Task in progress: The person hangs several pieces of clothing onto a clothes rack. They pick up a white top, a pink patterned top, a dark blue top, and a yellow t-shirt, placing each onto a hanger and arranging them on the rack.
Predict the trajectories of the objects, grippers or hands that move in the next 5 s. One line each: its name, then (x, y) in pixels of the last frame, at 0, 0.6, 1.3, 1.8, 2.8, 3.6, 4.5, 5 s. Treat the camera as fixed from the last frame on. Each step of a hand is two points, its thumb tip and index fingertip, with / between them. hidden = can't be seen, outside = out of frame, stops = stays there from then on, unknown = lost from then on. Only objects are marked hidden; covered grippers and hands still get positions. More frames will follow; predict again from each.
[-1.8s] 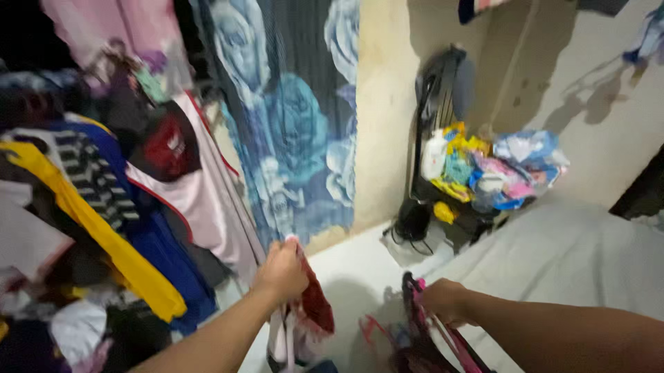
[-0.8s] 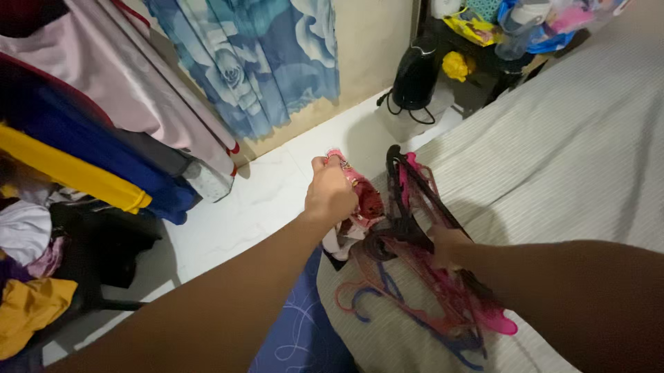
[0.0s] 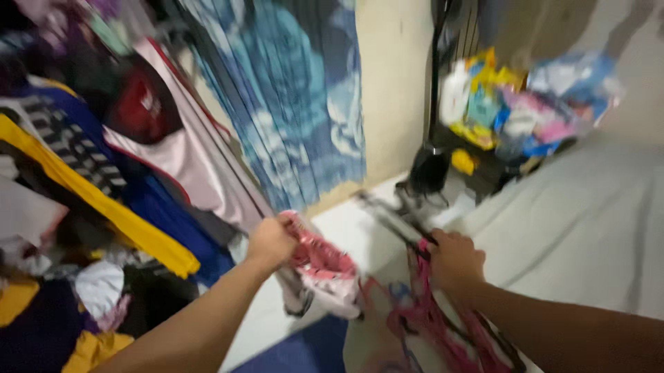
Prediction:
pale pink shorts with red waistband: (324, 269) (237, 287) (179, 248) (137, 263) (68, 302) (123, 270) (75, 315) (93, 343)
black plastic hanger: (405, 230) (234, 174) (213, 123) (108, 15) outside (83, 186) outside outside
left hand: (295, 238)/(298, 226) (246, 195)/(229, 204) (127, 172)/(150, 151) (71, 177)/(75, 184) outside outside outside outside
right hand: (432, 249)/(433, 237) (242, 114)/(211, 73) (200, 113)/(207, 118) (173, 51)/(169, 58) (54, 136)/(44, 144) (156, 141)/(176, 138) (34, 162)/(53, 153) (56, 218)/(67, 218)

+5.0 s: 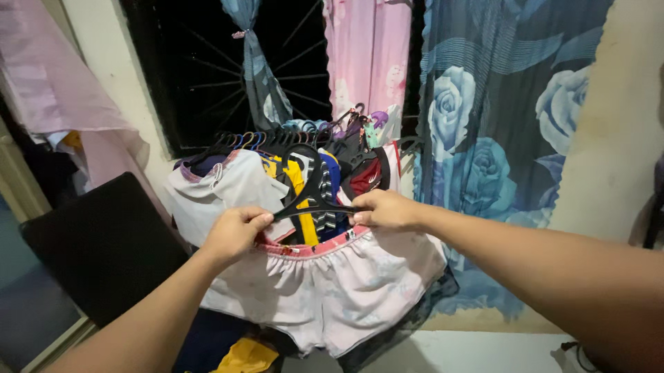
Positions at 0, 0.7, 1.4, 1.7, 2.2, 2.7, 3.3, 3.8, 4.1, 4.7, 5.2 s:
pale pink shorts with red waistband: (332, 288) (335, 280) (417, 263) (437, 250) (450, 215) (451, 239) (446, 242) (456, 237) (471, 238) (484, 225) (455, 248)
black plastic hanger: (311, 204) (298, 207) (382, 171) (415, 165) (435, 146) (432, 169) (444, 174) (452, 169) (444, 168) (440, 166) (434, 185)
left hand: (268, 218)/(270, 226) (262, 219)/(267, 217) (346, 197)/(348, 198) (380, 182)/(380, 184) (408, 175)/(405, 178) (403, 182)/(401, 185) (393, 188)/(390, 191) (400, 184)/(397, 187) (411, 173)/(406, 170) (414, 181)/(402, 166) (412, 186)/(406, 175)
right hand: (355, 221)/(353, 223) (346, 215)/(344, 216) (418, 173)/(417, 171) (447, 163)/(446, 164) (461, 143)/(461, 145) (463, 163)/(469, 165) (469, 176)/(467, 178) (479, 174)/(475, 173) (475, 167)/(469, 165) (459, 166)/(454, 165) (457, 184)/(451, 182)

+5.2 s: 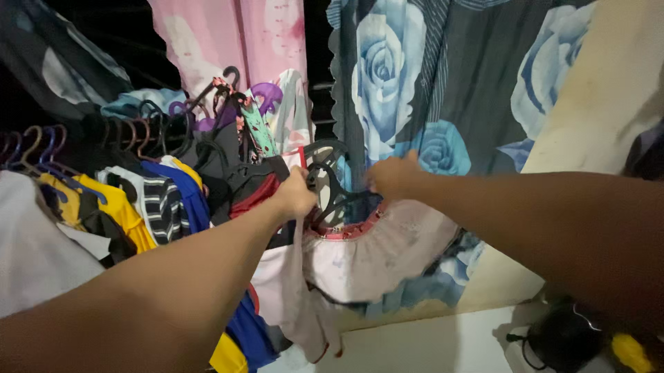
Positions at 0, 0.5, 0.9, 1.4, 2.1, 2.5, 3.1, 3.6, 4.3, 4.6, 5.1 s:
pale pink shorts with red waistband: (379, 254) (380, 211) stops
left hand: (312, 196)/(303, 176) (246, 257)/(237, 213) (133, 342)/(123, 289) outside outside outside (74, 347)/(99, 343) (63, 355)/(108, 364) (61, 316)/(125, 328) outside outside
right hand: (376, 192)/(368, 187) (302, 229)/(290, 195) (198, 277)/(183, 236) (48, 370)/(28, 337) outside outside outside outside (150, 342)/outside (132, 311)/(121, 346) outside

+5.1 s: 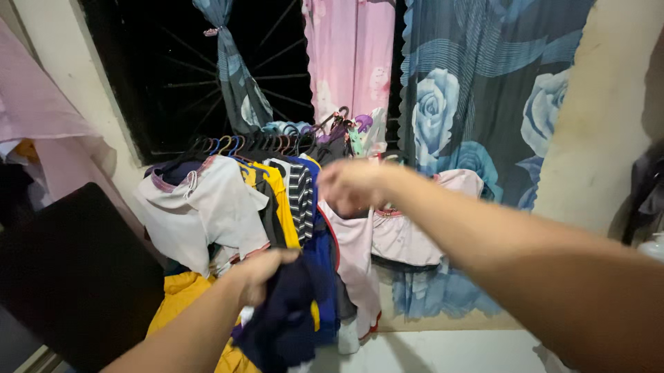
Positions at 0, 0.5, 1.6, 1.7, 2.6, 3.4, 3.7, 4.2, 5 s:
dark navy top: (285, 316) (322, 259) (345, 258) (336, 262) (341, 255) (302, 263) (339, 269) (348, 260) (343, 271)
left hand: (299, 258)/(311, 270) (290, 263)/(271, 255) (324, 216)/(332, 211) (311, 241)/(309, 233) (303, 234)/(289, 210) (324, 141)/(344, 154) (352, 172)/(357, 170) (358, 159)/(372, 179) (291, 199)/(304, 201)
right hand: (331, 203)/(323, 192) (335, 163)/(326, 173) (320, 194)/(321, 198) (321, 176)/(324, 178) (344, 165)/(336, 158) (330, 206)/(323, 216) (322, 175)/(315, 179) (343, 182)/(317, 207) (387, 175)/(383, 182)

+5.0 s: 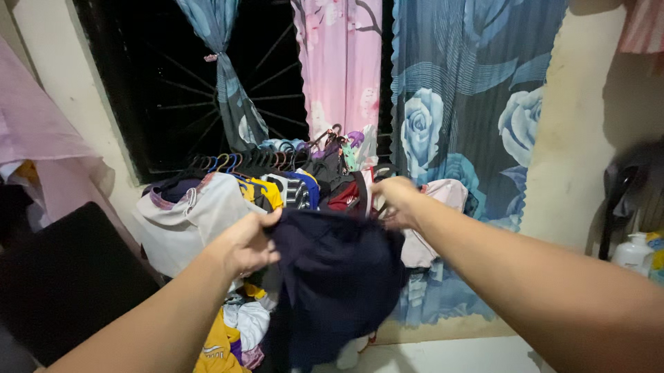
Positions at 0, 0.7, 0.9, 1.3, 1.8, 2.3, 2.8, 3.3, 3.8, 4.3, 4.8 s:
dark navy top: (334, 280) (338, 272) (336, 280) (286, 306) (327, 274) (341, 271) (314, 280) (304, 252) (350, 328) (344, 364) outside
left hand: (282, 213)/(294, 215) (306, 157)/(320, 173) (284, 215)/(291, 225) (309, 185)/(313, 179) (267, 186)/(251, 188) (279, 191)/(298, 184) (220, 242)/(235, 232) (239, 239)/(234, 220) (277, 288)/(275, 268) (357, 305)/(341, 281) (443, 315)/(418, 292)
right hand: (371, 188)/(368, 195) (317, 209)/(313, 222) (344, 181)/(337, 188) (310, 237)/(308, 214) (312, 178)/(309, 177) (335, 195)/(330, 189) (379, 199)/(374, 198) (369, 181)/(361, 172) (400, 262)/(399, 259) (453, 356)/(458, 342) outside

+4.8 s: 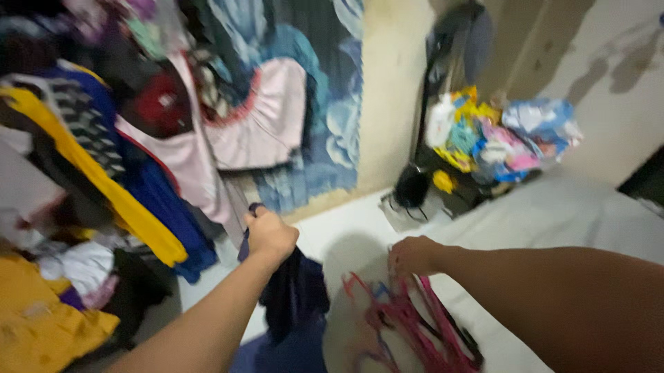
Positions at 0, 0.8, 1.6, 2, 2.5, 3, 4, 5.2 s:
dark navy top: (290, 290) (372, 267) (378, 259) (371, 256) (327, 294) (230, 300) (166, 221) (101, 238)
thin maroon hanger: (420, 311) (418, 279) (418, 274) (430, 276) (439, 236) (296, 171) (136, 138) (61, 82)
left hand: (287, 231)/(260, 214) (371, 234)/(347, 212) (371, 242)/(351, 225) (360, 243)/(341, 223) (298, 248)/(285, 231) (142, 253)/(152, 233) (162, 354)/(192, 297) outside
right hand: (400, 274)/(391, 266) (416, 296)/(398, 290) (415, 285)/(404, 285) (435, 280)/(426, 281) (439, 225)/(436, 228) (314, 154)/(297, 143) (74, 61)/(69, 60) (92, 83)/(88, 88)

